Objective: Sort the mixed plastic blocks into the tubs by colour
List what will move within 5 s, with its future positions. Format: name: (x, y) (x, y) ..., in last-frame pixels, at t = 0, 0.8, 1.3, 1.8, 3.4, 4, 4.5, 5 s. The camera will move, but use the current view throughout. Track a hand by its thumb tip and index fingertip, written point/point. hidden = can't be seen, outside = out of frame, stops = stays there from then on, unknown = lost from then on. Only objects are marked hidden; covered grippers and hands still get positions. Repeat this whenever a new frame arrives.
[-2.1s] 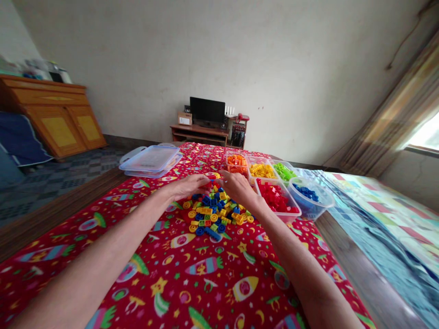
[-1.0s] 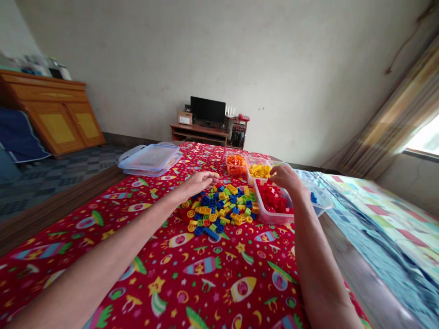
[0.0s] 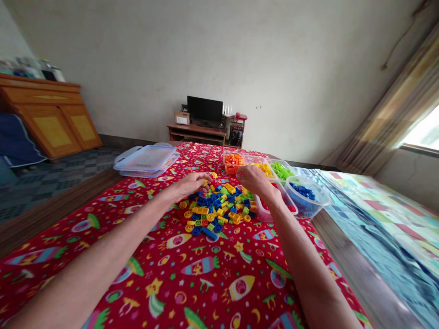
bunch of red blocks: hidden (209, 187) (212, 183) (223, 180) hidden hidden hidden hidden
small yellow block: hidden hidden hidden (218, 173) (250, 178) hidden hidden hidden
left hand: (212, 183)/(212, 183) (215, 190)/(211, 192) (215, 189)/(212, 186) (223, 176)/(221, 162) (228, 183)/(231, 176) (226, 188)/(231, 185) (218, 188)/(218, 189) (227, 199)/(224, 196)
right hand: (242, 175)/(239, 179) (239, 176)/(237, 181) (237, 178)/(235, 181) (221, 168)/(216, 175) (249, 171)/(247, 175) (261, 161)/(261, 159) (234, 181)/(232, 182) (234, 187)/(228, 181)

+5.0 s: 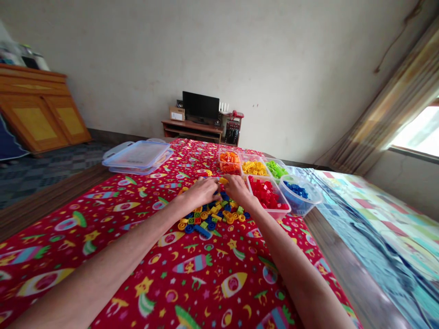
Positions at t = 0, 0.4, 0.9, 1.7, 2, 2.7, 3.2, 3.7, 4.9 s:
bunch of yellow blocks: (223, 181) (232, 173) (234, 172) (231, 174) (222, 177) (224, 174) (228, 174) (243, 165) hidden
left hand: (221, 197)/(218, 194) (220, 191)/(219, 194) (218, 204)/(222, 197) (218, 197)/(212, 199) (220, 181)/(216, 183) (224, 181)/(218, 188) (224, 183)/(221, 189) (204, 177)/(206, 178) (202, 182)/(206, 179)
right hand: (228, 185)/(222, 179) (237, 176)/(230, 169) (240, 177)/(230, 170) (236, 179)/(227, 175) (229, 179)/(220, 178) (218, 174)/(221, 174) (219, 177)/(221, 176) (239, 170)/(239, 168) (250, 165)/(245, 161)

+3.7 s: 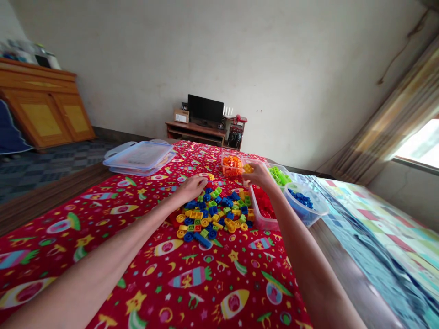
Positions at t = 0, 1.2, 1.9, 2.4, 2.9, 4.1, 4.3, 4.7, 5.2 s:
bunch of green blocks: hidden hidden hidden hidden hidden (215, 193) (215, 194) (218, 185) (225, 182)
left hand: (207, 181)/(209, 182) (204, 186)/(209, 184) (204, 187)/(209, 183) (203, 187)/(209, 185) (204, 187)/(211, 184) (205, 190)/(213, 180) (208, 191)/(215, 181) (219, 181)/(218, 175) (211, 183)/(207, 189)
right hand: (243, 176)/(243, 173) (254, 171)/(248, 166) (265, 159)/(260, 159) (236, 184)/(230, 185) (224, 200)/(219, 201) (217, 200)/(211, 188) (217, 199)/(212, 192) (215, 188)/(215, 177) (220, 184)/(220, 184)

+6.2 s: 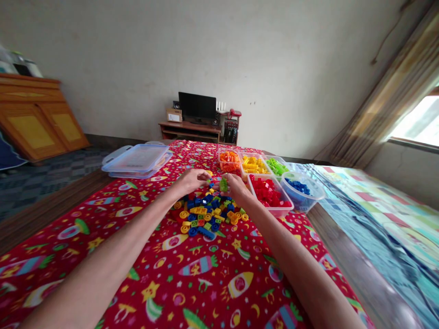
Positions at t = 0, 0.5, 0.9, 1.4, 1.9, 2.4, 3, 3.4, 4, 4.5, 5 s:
bunch of green blocks: (224, 185) (224, 185) (226, 178) (280, 151) hidden hidden hidden hidden hidden hidden hidden
small bunch of green blocks: hidden hidden hidden hidden hidden hidden hidden hidden (219, 191) (216, 201) (220, 188)
left hand: (210, 184)/(211, 180) (217, 183)/(223, 168) (222, 183)/(224, 167) (215, 183)/(220, 176) (212, 182)/(218, 178) (194, 183)/(199, 180) (182, 197)/(190, 193) (192, 197)/(201, 191) (193, 196)/(199, 197) (196, 200)/(207, 201) (204, 195)/(207, 195)
right hand: (223, 176)/(222, 177) (222, 177)/(222, 177) (221, 177)/(223, 178) (277, 155)/(277, 153) (284, 160)/(284, 159) (256, 154)/(253, 155) (220, 200)/(211, 200) (220, 201)/(212, 201) (217, 194)/(215, 195) (214, 205)/(212, 202) (218, 191)/(218, 196)

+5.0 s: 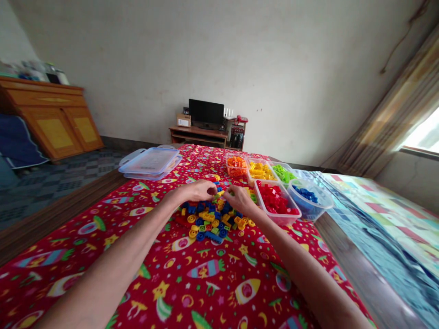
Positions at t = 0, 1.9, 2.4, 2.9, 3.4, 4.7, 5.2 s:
bunch of blue blocks: hidden hidden hidden hidden (227, 196) (236, 193) (235, 195)
left hand: (212, 198)/(215, 199) (215, 187)/(215, 190) (214, 193)/(218, 193) (205, 200)/(213, 200) (206, 210)/(211, 205) (211, 202)/(217, 200) (202, 201)/(208, 201)
right hand: (226, 195)/(226, 200) (295, 150)/(291, 152) (245, 175)/(242, 177) (218, 207)/(209, 204) (226, 199)/(219, 196) (228, 192)/(226, 194) (226, 194)/(224, 197)

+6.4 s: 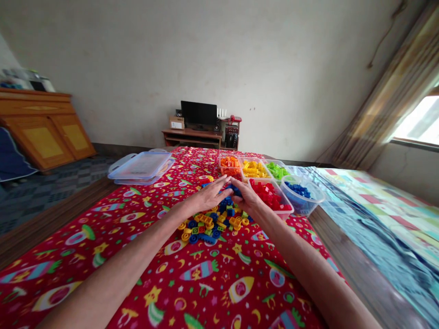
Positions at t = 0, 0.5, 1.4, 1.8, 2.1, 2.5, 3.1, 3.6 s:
pile of mixed plastic blocks: (213, 222) (213, 222) (213, 222) (221, 205) (222, 205) (217, 206) (226, 205) (221, 204)
bunch of blue blocks: (234, 190) (258, 177) hidden hidden hidden hidden hidden hidden
left hand: (232, 190)/(232, 179) (223, 193)/(225, 192) (224, 193)/(227, 193) (235, 245)/(245, 232) (222, 222)/(233, 215) (195, 223)/(201, 203) (218, 222)/(216, 191) (202, 178)/(201, 174)
right hand: (230, 177)/(231, 183) (253, 168)/(255, 172) (300, 163)/(295, 166) (295, 158)/(289, 164) (279, 161)/(274, 167) (256, 172)/(254, 179) (245, 181)/(245, 189) (246, 181)/(245, 187)

